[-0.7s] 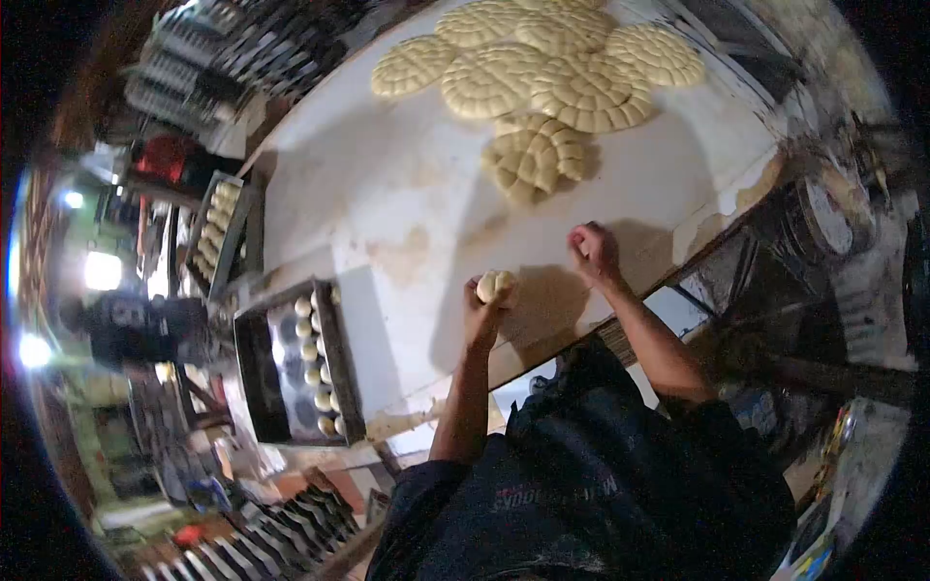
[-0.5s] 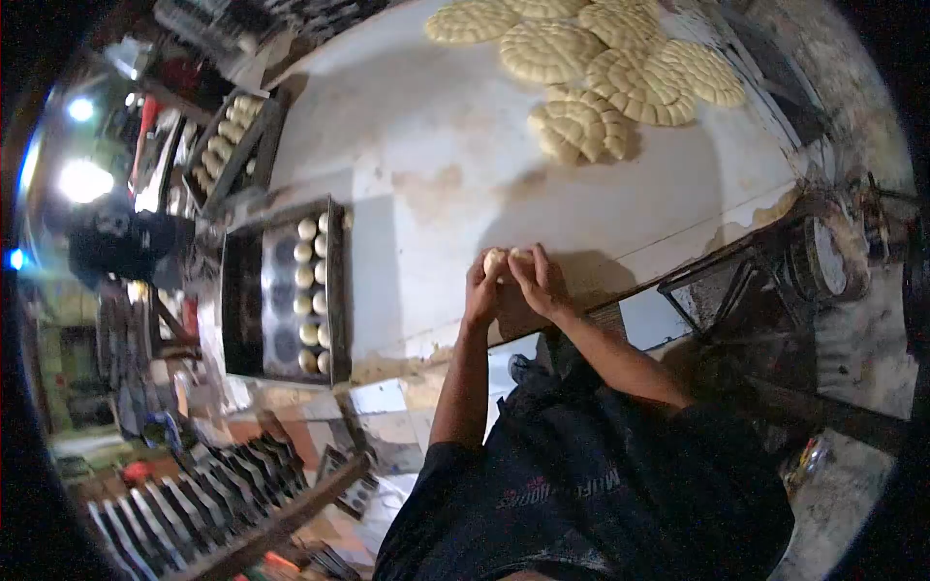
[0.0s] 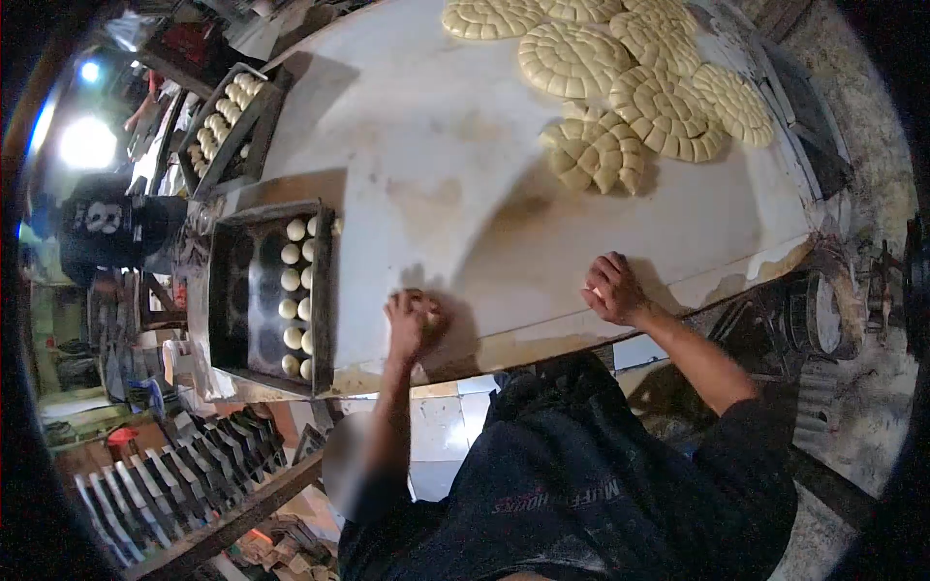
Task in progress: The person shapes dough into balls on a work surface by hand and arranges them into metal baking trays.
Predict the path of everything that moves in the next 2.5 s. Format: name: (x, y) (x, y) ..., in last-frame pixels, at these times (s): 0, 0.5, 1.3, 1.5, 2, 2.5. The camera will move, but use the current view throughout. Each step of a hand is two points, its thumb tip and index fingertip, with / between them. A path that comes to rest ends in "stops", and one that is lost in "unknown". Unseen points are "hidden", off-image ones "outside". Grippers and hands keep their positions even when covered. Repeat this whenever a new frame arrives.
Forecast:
small pale dough ball: (417, 308) (403, 320) (378, 341) (373, 345) (261, 364) (271, 344)
small pale dough ball: (599, 295) (576, 277) (538, 248) (531, 242) (242, 349) (274, 320)
left hand: (444, 310)/(433, 297) (456, 287)/(451, 276) (460, 283)/(458, 265) (388, 332)/(379, 309) (274, 359)/(254, 342) (508, 219)/(495, 201)
right hand: (591, 276)/(598, 266) (557, 264)/(549, 244) (513, 257)/(512, 252) (520, 234)/(525, 236) (266, 347)/(253, 335) (574, 237)/(579, 235)

